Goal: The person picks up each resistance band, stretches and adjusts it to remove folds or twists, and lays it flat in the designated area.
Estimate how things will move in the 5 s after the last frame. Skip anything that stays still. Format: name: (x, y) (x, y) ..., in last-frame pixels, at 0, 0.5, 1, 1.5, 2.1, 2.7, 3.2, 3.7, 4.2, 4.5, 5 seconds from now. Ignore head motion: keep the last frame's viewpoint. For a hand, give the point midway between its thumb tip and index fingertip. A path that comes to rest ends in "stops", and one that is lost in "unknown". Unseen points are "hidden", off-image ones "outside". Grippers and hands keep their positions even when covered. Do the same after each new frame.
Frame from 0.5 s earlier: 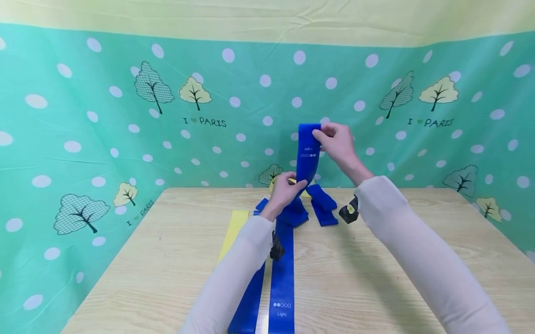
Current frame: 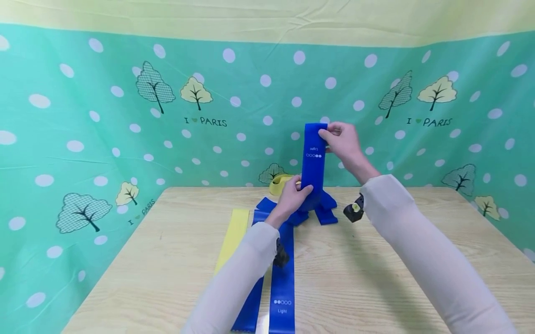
blue resistance band: (312, 181) (313, 191) (319, 202) (320, 205) (321, 211) (328, 209) (329, 237) (320, 254) (309, 248) (305, 239) (310, 239)
left hand: (309, 183) (303, 185) (320, 190) (314, 199) (318, 217) (326, 252) (334, 287) (325, 307) (322, 297) (319, 285) (316, 292)
right hand: (319, 131) (320, 150) (325, 179) (316, 210) (323, 199) (325, 189) (328, 190) (318, 204) (306, 195) (303, 189) (307, 188)

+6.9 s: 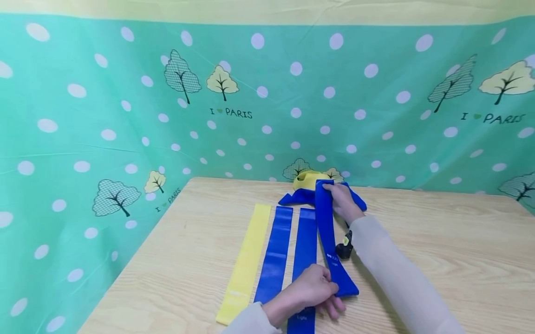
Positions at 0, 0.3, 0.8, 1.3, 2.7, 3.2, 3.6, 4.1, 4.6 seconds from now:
blue resistance band: (327, 237) (331, 239) (336, 247) (341, 265) (335, 267) stops
blue resistance band: (300, 197) (300, 197) (300, 197) (300, 197) (300, 197) (300, 197) (300, 197) (300, 197) (318, 198)
left hand: (336, 294) (337, 303) (338, 317) outside outside unknown
right hand: (326, 184) (328, 186) (337, 190) (343, 207) (321, 209) (324, 206) (323, 203) stops

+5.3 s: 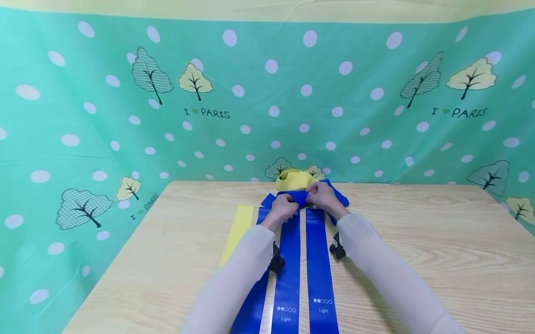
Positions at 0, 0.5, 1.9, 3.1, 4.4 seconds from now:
blue resistance band: (298, 198) (297, 187) (297, 184) (317, 191) (348, 255)
left hand: (294, 206) (290, 190) (295, 185) (321, 234) (346, 327)
right hand: (306, 196) (300, 175) (296, 174) (317, 164) (343, 188)

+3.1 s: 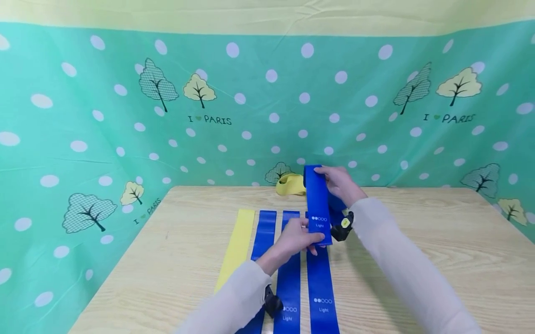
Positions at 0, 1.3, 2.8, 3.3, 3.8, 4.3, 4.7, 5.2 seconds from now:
blue resistance band: (316, 193) (346, 254) (349, 264) (351, 266) stops
blue resistance band: (336, 209) (336, 209) (336, 209) (336, 209) (336, 209) (333, 199) (340, 195) (343, 188)
left hand: (321, 235) (346, 323) outside outside unknown
right hand: (315, 168) (341, 190) (334, 207) (337, 206) (337, 205) (338, 199) (335, 190) (334, 188)

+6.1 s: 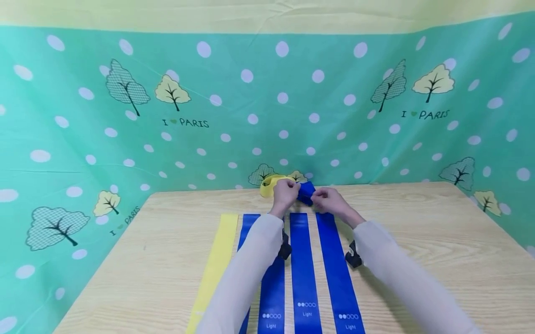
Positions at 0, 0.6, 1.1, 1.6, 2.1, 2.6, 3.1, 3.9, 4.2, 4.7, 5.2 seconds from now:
blue resistance band: (306, 193) (308, 193) (312, 190) (310, 196) (316, 203) (323, 199) (332, 201) (328, 206) (332, 200) (339, 204) (351, 219)
left hand: (296, 189) (300, 183) (305, 182) (306, 183) (315, 191) (313, 199) (334, 204) (330, 217) (331, 222) (334, 240) (356, 264)
right hand: (310, 197) (310, 194) (317, 189) (315, 213) (314, 189) (334, 177) (337, 199) (327, 198) (332, 186) (337, 179) (343, 180)

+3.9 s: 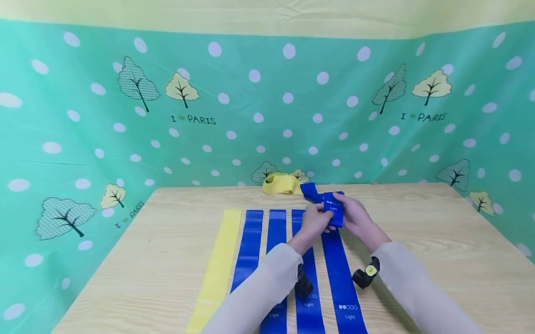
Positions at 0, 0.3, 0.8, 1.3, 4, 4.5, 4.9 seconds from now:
blue resistance band: (329, 204) (333, 198) (340, 202) (351, 216) (367, 261) (367, 267) (367, 273)
left hand: (332, 214) (332, 218) (336, 235) (357, 257) unknown
right hand: (329, 195) (334, 184) (339, 177) (345, 179) (353, 206) (349, 205) (318, 209)

